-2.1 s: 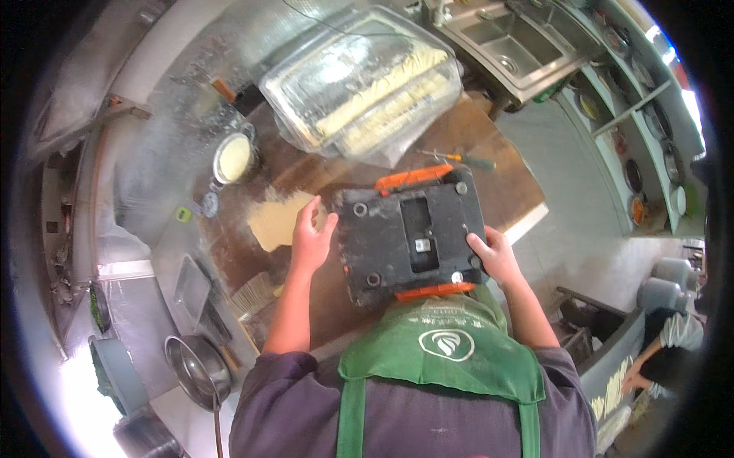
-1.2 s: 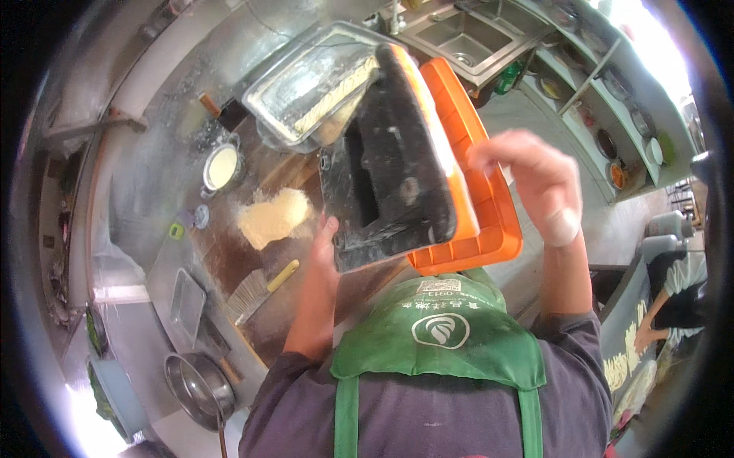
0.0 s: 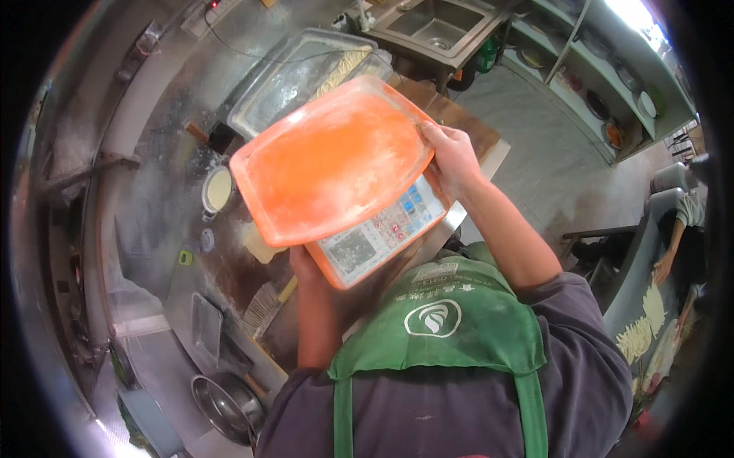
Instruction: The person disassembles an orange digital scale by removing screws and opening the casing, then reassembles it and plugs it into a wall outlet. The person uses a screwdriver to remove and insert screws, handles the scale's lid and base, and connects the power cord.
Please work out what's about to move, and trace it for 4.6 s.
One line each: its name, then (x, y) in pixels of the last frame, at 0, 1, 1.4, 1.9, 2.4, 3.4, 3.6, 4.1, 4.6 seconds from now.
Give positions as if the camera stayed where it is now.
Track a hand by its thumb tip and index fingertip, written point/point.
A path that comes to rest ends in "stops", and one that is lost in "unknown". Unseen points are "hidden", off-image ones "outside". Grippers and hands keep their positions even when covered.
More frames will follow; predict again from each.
orange digital scale: (346, 181) (364, 201) (365, 201) (371, 206) (373, 208) (366, 204) stops
left hand: (292, 229)/(307, 205) (301, 236)/(325, 211) (305, 234)/(326, 210) (309, 231)/(333, 211) (315, 233)/(338, 211) (270, 249)/(275, 238) (263, 216)/(287, 195) (246, 271)/(245, 260) (358, 269)/(332, 247)
right hand: (423, 125)/(409, 132) (422, 159)/(417, 165) (422, 161)/(416, 163) (418, 164)/(415, 168) (418, 170)/(418, 175) (447, 152)/(448, 137) (405, 130)/(372, 141) (496, 137)/(499, 119) (449, 212)/(443, 178)

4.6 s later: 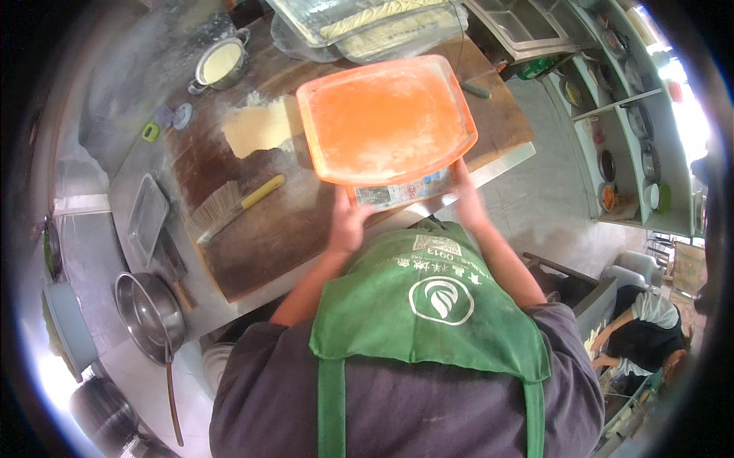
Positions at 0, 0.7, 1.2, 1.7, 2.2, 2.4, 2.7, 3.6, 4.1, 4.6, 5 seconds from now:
orange digital scale: (388, 133) (389, 129) (388, 131) (256, 143) (104, 189) (101, 196) (116, 200) (120, 201) (132, 193) (128, 200) (128, 200)
small rectangular metal tray: (147, 220) (147, 220) (147, 220) (147, 220) (147, 220) (147, 220) (147, 220) (150, 220) (142, 210) (139, 207) (100, 205)
left hand: (349, 200)/(328, 165) (368, 199)/(361, 175) (378, 202)/(367, 186) (258, 238)/(234, 214) (115, 229)/(114, 224) (108, 224)/(110, 225) (121, 220)/(125, 222) (119, 224)/(128, 229) (137, 217)/(141, 220) (170, 229)/(164, 222) (122, 217)/(120, 219)
right hand: (463, 181)/(469, 147) (449, 154)/(442, 139) (454, 158)/(446, 141) (347, 172)/(348, 140) (228, 208)/(224, 185) (256, 208)/(254, 196) (254, 212)/(252, 204) (190, 213)/(182, 204) (188, 179)/(186, 176) (196, 170)/(191, 167) (198, 187)/(185, 170)

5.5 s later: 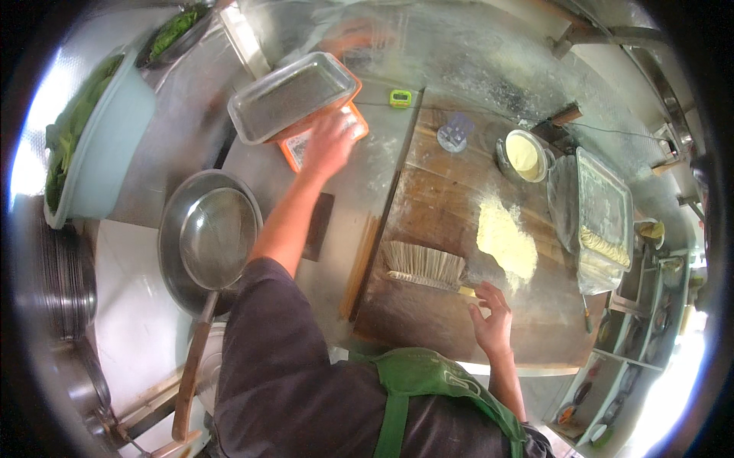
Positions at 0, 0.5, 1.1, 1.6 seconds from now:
left hand: (345, 139)/(349, 123) (328, 140)/(320, 118) (337, 347)/(326, 339) (350, 398)/(339, 390)
right hand: (471, 308)/(478, 292) (512, 293)/(519, 280) (635, 172)/(643, 161) (630, 142)/(634, 133)

